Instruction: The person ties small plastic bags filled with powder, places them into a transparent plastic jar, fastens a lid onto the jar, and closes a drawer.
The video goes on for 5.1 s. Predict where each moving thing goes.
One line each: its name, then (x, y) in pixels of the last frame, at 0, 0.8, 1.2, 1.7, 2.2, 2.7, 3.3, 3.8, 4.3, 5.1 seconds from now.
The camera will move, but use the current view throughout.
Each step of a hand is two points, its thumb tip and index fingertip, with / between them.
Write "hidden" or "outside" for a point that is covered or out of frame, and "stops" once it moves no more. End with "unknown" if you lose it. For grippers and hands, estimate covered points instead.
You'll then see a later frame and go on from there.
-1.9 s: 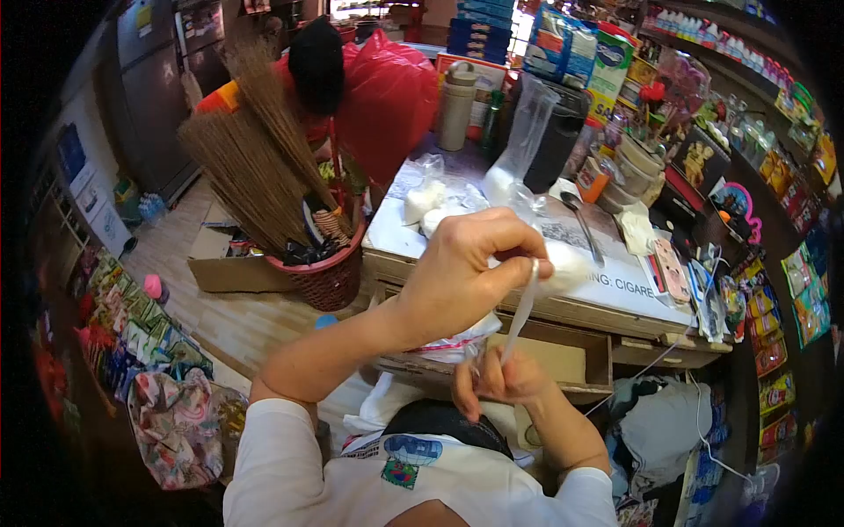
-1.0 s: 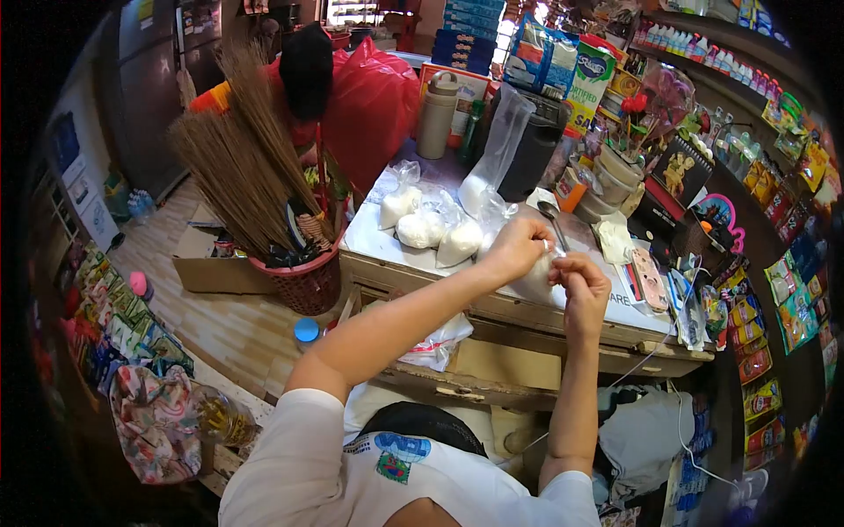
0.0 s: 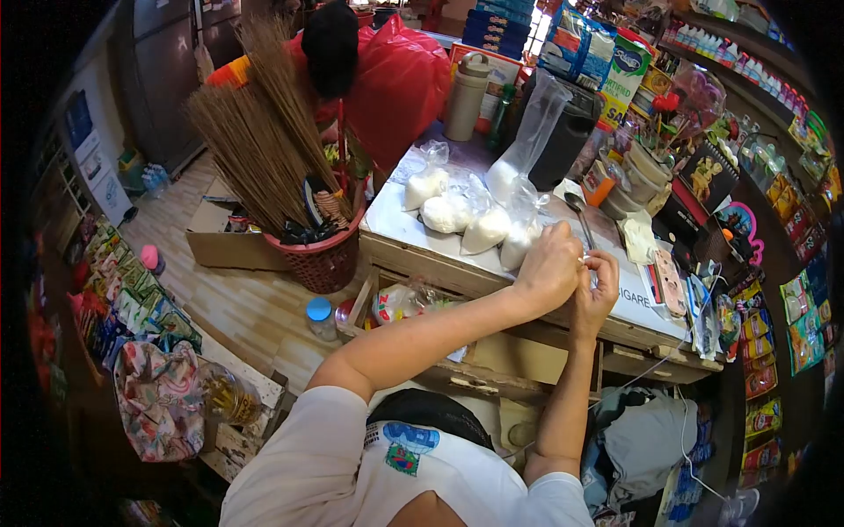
small plastic bag of white powder: hidden hidden (563, 289) (576, 292) (565, 259) (551, 249) stops
small plastic bag of white powder: (504, 177) (504, 177) (504, 177) (504, 177) (504, 177) (510, 170) (486, 244) (470, 320) (440, 330) (397, 314)
left hand: (577, 261)/(575, 257) (583, 260)/(576, 259) (577, 256)/(572, 255) (575, 277)/(573, 273) (565, 229)/(563, 227) (499, 212)/(497, 201) (538, 213)/(538, 229) (525, 295)/(505, 317) (489, 290)/(455, 318) (431, 282)/(432, 312)
right hand: (581, 265)/(585, 267) (584, 267)/(584, 269) (579, 270)/(583, 272) (596, 271)/(596, 272) (576, 200)/(579, 206) (528, 93)/(538, 99) (510, 22)/(532, 41) (470, 220)/(466, 204) (534, 176)/(533, 172) (516, 273)/(524, 268)

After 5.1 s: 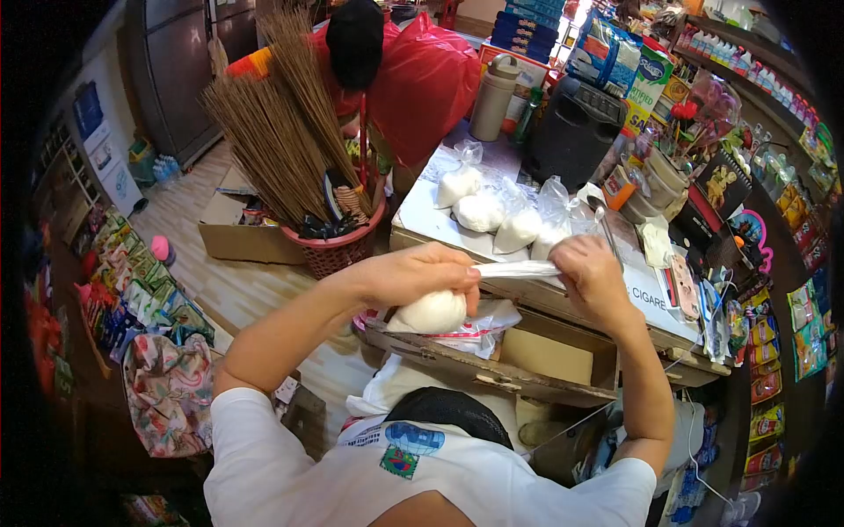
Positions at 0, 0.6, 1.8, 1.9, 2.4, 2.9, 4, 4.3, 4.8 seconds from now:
small plastic bag of white powder: (431, 311) (432, 316) (534, 372) (500, 335) (439, 233) (443, 226) (438, 219) (445, 223) (442, 226)
left hand: (477, 279)/(474, 309) (471, 280)/(470, 306) (544, 339)/(548, 333) (515, 306)/(520, 300) (435, 198)/(437, 198) (438, 192)/(437, 190) (443, 188)/(445, 191) (443, 194)/(442, 190) (440, 193)/(435, 195)
right hand: (551, 273)/(558, 269) (489, 381)/(475, 372) (562, 286)/(547, 299) (564, 284)/(555, 300) (467, 209)/(467, 207) (446, 204)/(447, 197) (452, 195)/(459, 193) (448, 200)/(455, 199) (441, 204)/(451, 199)

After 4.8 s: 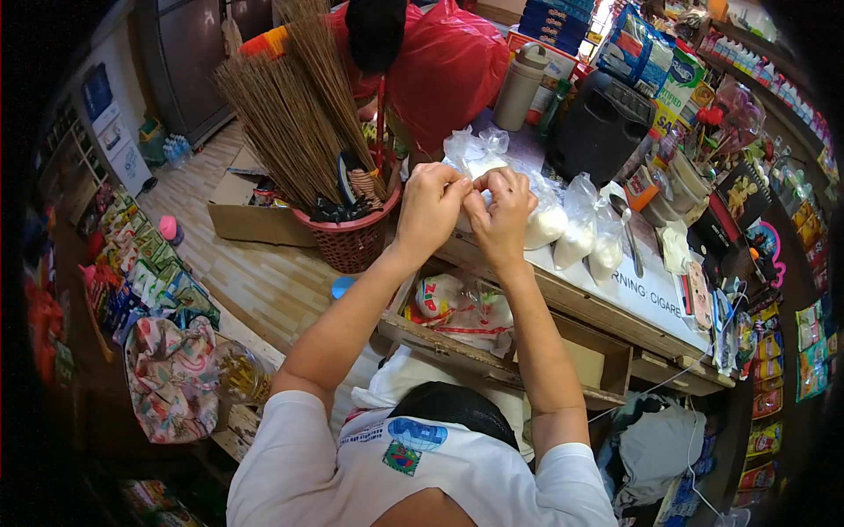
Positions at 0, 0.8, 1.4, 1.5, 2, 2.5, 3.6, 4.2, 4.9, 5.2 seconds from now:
small plastic bag of white powder: (464, 217) (469, 222) (472, 221) (471, 218) (465, 185) (537, 215) hidden hidden hidden hidden
small plastic bag of white powder: (491, 158) (491, 158) (491, 158) (491, 158) (491, 158) (559, 181) hidden hidden hidden hidden
small plastic bag of white powder: (511, 206) (511, 206) (511, 206) (511, 206) (511, 206) (563, 208) hidden hidden hidden hidden
small plastic bag of white powder: (546, 225) (546, 225) (546, 225) (546, 225) (546, 225) (576, 224) hidden hidden hidden hidden
clear jar with yellow packets: (243, 374) (243, 374) (243, 374) (243, 374) (243, 374) (243, 374) (243, 374) (248, 390) (233, 377) (235, 376)
left hand: (465, 183)/(459, 185) (470, 201)/(469, 197) (482, 214)/(473, 196) (488, 243)/(479, 204) (476, 216)/(467, 158) (551, 247)/(537, 188) (566, 233)/(520, 153) (261, 374)/(246, 355) (261, 404)/(236, 394) (257, 403)/(237, 396)
right hand: (466, 195)/(477, 190) (476, 187)/(480, 190) (492, 189)/(493, 192) (499, 190)/(500, 193) (572, 243)/(606, 214) (575, 261)/(607, 223) (590, 259)/(614, 216) (607, 249)/(625, 219) (629, 243)/(641, 222) (589, 255)/(603, 239)

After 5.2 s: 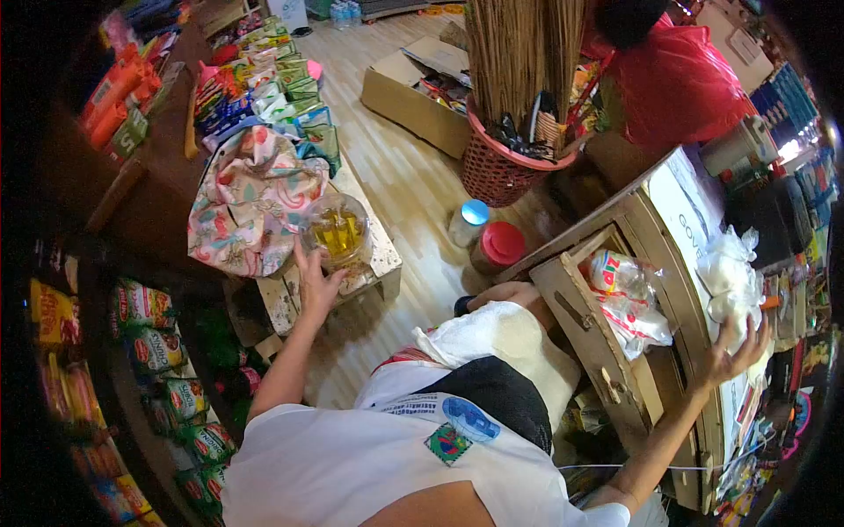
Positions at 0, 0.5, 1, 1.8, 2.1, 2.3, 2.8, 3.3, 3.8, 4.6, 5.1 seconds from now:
clear jar with yellow packets: (336, 233) (337, 234) (335, 235) (337, 236) (338, 233) (337, 231) (341, 238) (341, 238) (341, 238) (341, 238) (332, 253)
red jar lid: (501, 242) (501, 242) (501, 242) (501, 242) (501, 242) (501, 242) (501, 242) (501, 242) (502, 242) (337, 224) (324, 231)
left hand: (342, 272)/(325, 255) (337, 273)/(321, 256) (334, 269)/(317, 259) (338, 266)/(320, 259) (335, 266)/(319, 259) (335, 266)/(319, 258) (374, 259)/(357, 237) (505, 256)/(516, 232) (506, 259)/(517, 243) (349, 238)/(327, 201) (348, 257)/(286, 222)
right hand: (735, 318)/(753, 312) (694, 313)/(709, 303) (663, 318)/(670, 310) (659, 299)/(666, 290) (660, 310)/(669, 303) (647, 309)/(655, 302) (608, 297)/(619, 284) (593, 314)/(623, 291) (595, 313)/(612, 302) (486, 267)/(492, 249) (354, 241)/(308, 230)

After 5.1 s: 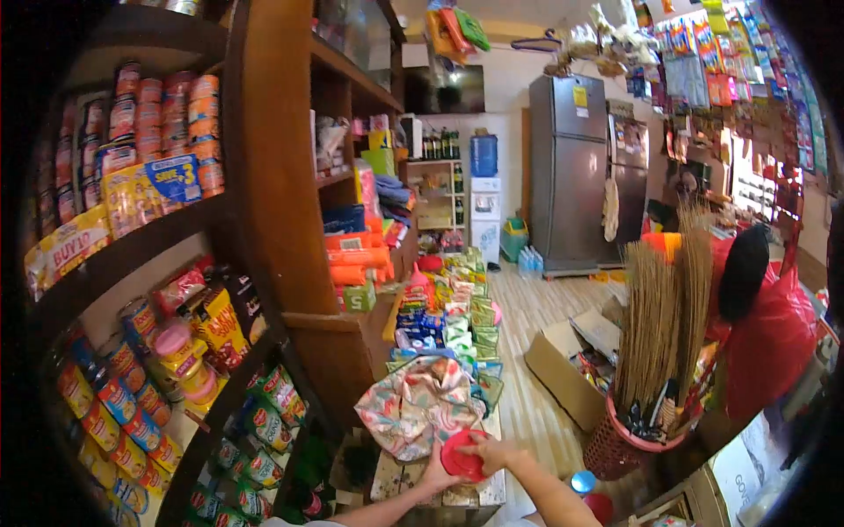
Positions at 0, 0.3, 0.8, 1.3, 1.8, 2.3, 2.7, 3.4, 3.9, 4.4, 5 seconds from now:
clear jar with yellow packets: (460, 472) (454, 474) (457, 474) (461, 474) (463, 479) (510, 457) (551, 446) (557, 462) (565, 461) stops
red jar lid: (464, 455) (461, 457) (466, 457) (468, 457) (467, 454) (527, 435) (567, 429) (568, 453) (575, 452) stops
clear jar with white packets: (575, 491) (575, 491) (575, 491) (575, 491) (575, 491) (575, 491) (575, 491) (575, 491) (575, 491) (570, 485) (553, 439)
blue jar lid: (583, 482) (583, 482) (583, 482) (583, 482) (583, 482) (583, 482) (583, 482) (583, 482) (583, 482) (579, 478) (567, 424)
left hand: (474, 480)/(441, 435) (467, 488)/(443, 441) (475, 482)/(450, 438) (457, 470)/(450, 448) (465, 493)/(441, 456) (484, 488)/(480, 461) (515, 474)/(510, 452) (511, 473)/(508, 460) (509, 474)/(507, 461) (509, 473)/(506, 461) (522, 473)/(514, 445)
right hand: (483, 471)/(455, 449) (450, 465)/(458, 440) (452, 468)/(445, 447) (448, 465)/(450, 441) (456, 481)/(443, 444) (506, 455)/(513, 420) (548, 444)/(562, 417) (554, 465)/(561, 443) (562, 463)/(563, 456) (568, 484)/(586, 469) (559, 442)/(571, 418)

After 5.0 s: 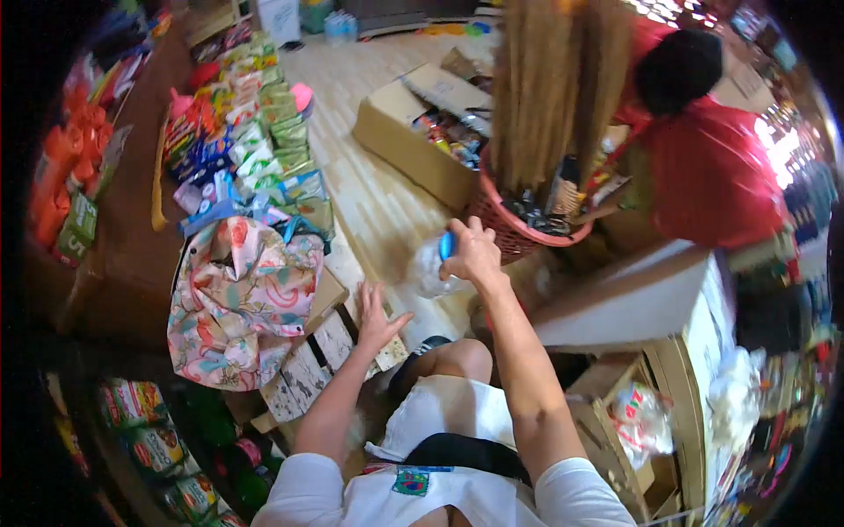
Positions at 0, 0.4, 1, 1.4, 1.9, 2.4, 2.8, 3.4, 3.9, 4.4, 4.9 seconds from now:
clear jar with white packets: (435, 267) (453, 384) (479, 422) (499, 433) (483, 432) (493, 427) (512, 427) (500, 424) (508, 441) (500, 422) (504, 436)
blue jar lid: (450, 246) (476, 364) (519, 444) (547, 461) (532, 457) (541, 446) (722, 319) (718, 340) stops
left hand: (411, 316)/(383, 281) (469, 423)/(431, 342) (508, 456)/(510, 406) (519, 464)/(527, 415) (515, 464)/(524, 412) (513, 461)/(520, 404) (523, 462)/(511, 450) (504, 465)/(493, 448) (495, 449)/(517, 410) (462, 406)/(464, 404) (402, 462)/(471, 386)
right hand: (448, 278)/(452, 234) (466, 404)/(488, 344) (505, 468)/(507, 438) (529, 473)/(557, 433) (522, 484)/(523, 449) (547, 476)/(526, 473) (709, 331)/(737, 301) (601, 478)/(610, 467) (546, 471)/(533, 464) (495, 482)/(506, 459) (511, 526)/outside

